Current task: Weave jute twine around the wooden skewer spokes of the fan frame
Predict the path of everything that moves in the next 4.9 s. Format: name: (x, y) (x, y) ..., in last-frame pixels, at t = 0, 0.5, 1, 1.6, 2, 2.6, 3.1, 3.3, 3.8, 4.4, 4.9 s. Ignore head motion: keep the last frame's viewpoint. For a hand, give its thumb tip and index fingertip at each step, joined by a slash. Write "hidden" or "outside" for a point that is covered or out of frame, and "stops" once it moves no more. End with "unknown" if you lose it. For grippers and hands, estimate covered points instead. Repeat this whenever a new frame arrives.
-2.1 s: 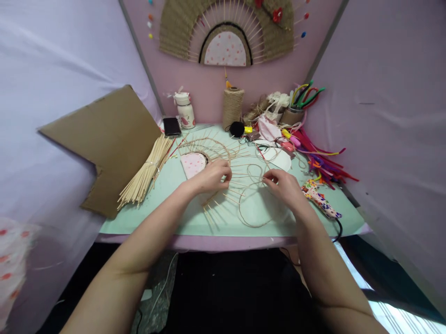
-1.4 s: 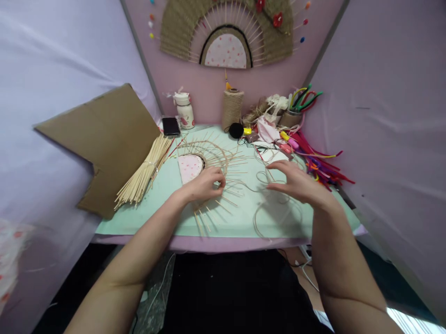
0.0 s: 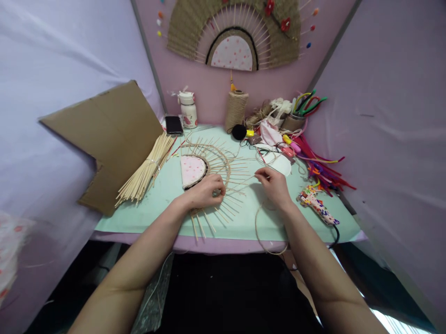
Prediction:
loose strand of jute twine: (256, 177) (257, 178) (250, 179) (249, 173) (238, 167) stops
left hand: (220, 195)/(223, 197) (220, 196)/(223, 198) (220, 197)/(223, 199) (220, 198)/(223, 199) (222, 201)/(226, 200) (225, 199)/(230, 193) (216, 193)/(229, 190) (215, 192)/(229, 192) (219, 193)/(227, 191) (223, 193)/(230, 188) (200, 174)/(196, 166)
right hand: (257, 175)/(255, 177) (258, 178)/(257, 180) (250, 178)/(251, 181) (249, 170)/(249, 172) (240, 166)/(239, 168) stops

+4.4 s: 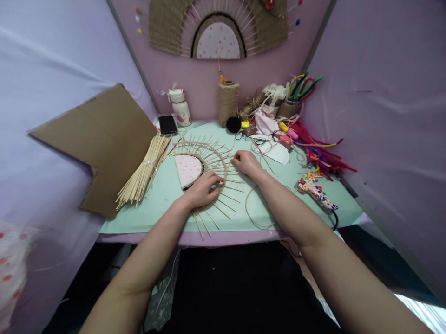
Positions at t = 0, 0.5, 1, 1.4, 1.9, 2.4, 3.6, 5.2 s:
skewer fan frame with pink dotted base: (203, 170) (201, 170) (202, 170) (201, 166) (182, 163) (189, 155) (189, 156) (216, 162)
loose strand of jute twine: (233, 161) (232, 161) (233, 161) (233, 158) (229, 156) (238, 146) (240, 147) hidden
left hand: (219, 188)/(225, 183) (195, 172)/(191, 164) (182, 167)/(172, 159) (188, 169)/(189, 161) (164, 167)/(168, 158) (173, 162)/(176, 152) (173, 165)/(175, 154) (202, 169)/(207, 164)
right hand: (233, 159)/(234, 161) (233, 159)/(234, 161) (233, 159)/(234, 161) (233, 157)/(233, 160) (227, 155)/(230, 158) (237, 143)/(242, 146) (239, 145)/(240, 147) unknown

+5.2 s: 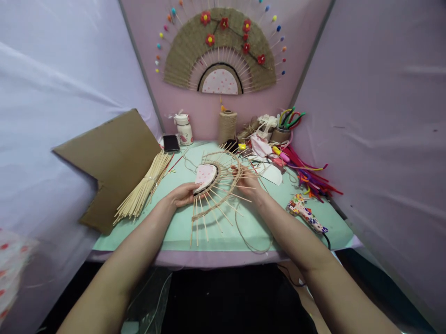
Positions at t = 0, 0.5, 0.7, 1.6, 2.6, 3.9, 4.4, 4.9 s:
skewer fan frame with pink dotted base: (215, 180) (217, 185) (217, 187) (216, 191) stops
left hand: (202, 186)/(207, 182) (216, 175)/(215, 170) (241, 173)/(236, 170) (230, 176)/(245, 168) (229, 176)/(240, 169) (230, 177)/(238, 170) (238, 189)/(244, 180) (238, 188)/(242, 185)

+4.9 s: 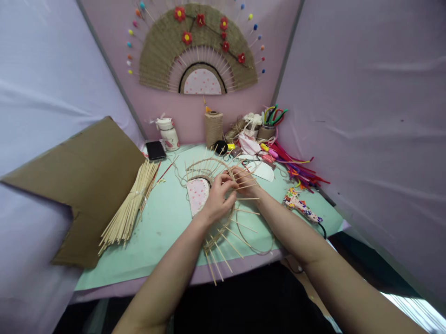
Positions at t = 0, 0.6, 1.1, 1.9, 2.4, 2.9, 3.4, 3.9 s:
loose strand of jute twine: (232, 173) (232, 171) (235, 167) (234, 168) (244, 157) (234, 166) (235, 165) (244, 159)
left hand: (236, 192)/(239, 189) (232, 188)/(239, 189) (234, 190)/(240, 191) (233, 191)/(235, 177) (234, 191)/(239, 185) (237, 193)/(242, 189) (240, 196)/(244, 192) (243, 205)/(248, 199)
right hand: (229, 172)/(228, 173) (229, 169)/(231, 172) (233, 164)/(236, 166) (232, 165)/(237, 168) (244, 158)/(244, 159) (232, 164)/(235, 166) (235, 163)/(237, 166) (243, 157)/(244, 158)

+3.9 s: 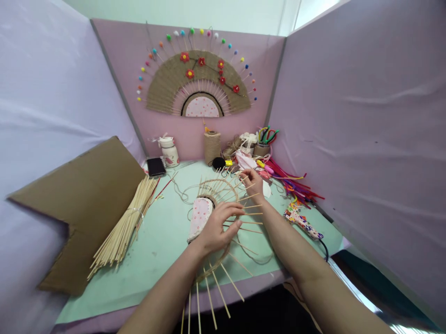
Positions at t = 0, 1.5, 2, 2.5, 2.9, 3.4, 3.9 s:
skewer fan frame with pink dotted base: (215, 223) (219, 226) (217, 224) (226, 212) (221, 215) stops
loose strand of jute twine: (241, 175) hidden (224, 193) (232, 186) (236, 180) (252, 174) (252, 174)
left hand: (241, 222)/(245, 216) (226, 195)/(226, 189) (201, 199)/(193, 197) (206, 195)/(200, 186) (207, 198)/(208, 194) (209, 201)/(211, 198) (207, 199)/(209, 195)

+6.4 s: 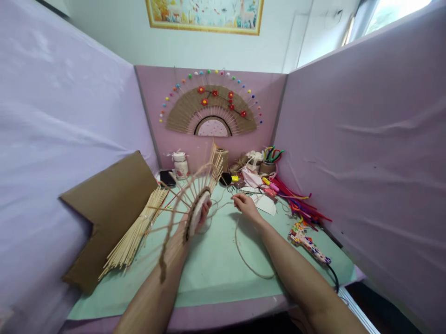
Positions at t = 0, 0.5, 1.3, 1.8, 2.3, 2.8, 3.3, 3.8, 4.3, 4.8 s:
skewer fan frame with pink dotted base: (191, 210) (187, 205) (190, 208) (192, 209) (197, 206) (203, 194) (190, 215) (203, 237) (209, 240) (209, 240)
loose strand of jute twine: (233, 199) (247, 194) (240, 226) (240, 226) (240, 226) (240, 226) (240, 226) (240, 226) (240, 226) (262, 227)
left hand: (203, 207)/(207, 198) (205, 209)/(209, 201) (207, 210)/(216, 204) (211, 210)/(217, 203) (216, 214)/(222, 206) (206, 248)/(205, 225) (189, 247)/(186, 232) (195, 260)/(196, 250) (205, 230)/(210, 225) (205, 214)/(206, 215)
right hand: (233, 196)/(233, 199) (252, 189)/(248, 185) (231, 179)/(228, 166) (232, 200)/(233, 200) (228, 211)/(227, 212) (233, 210)/(234, 205) (258, 216)/(262, 208) (247, 221)/(245, 217) (286, 234)/(287, 227) (300, 245)/(303, 233)

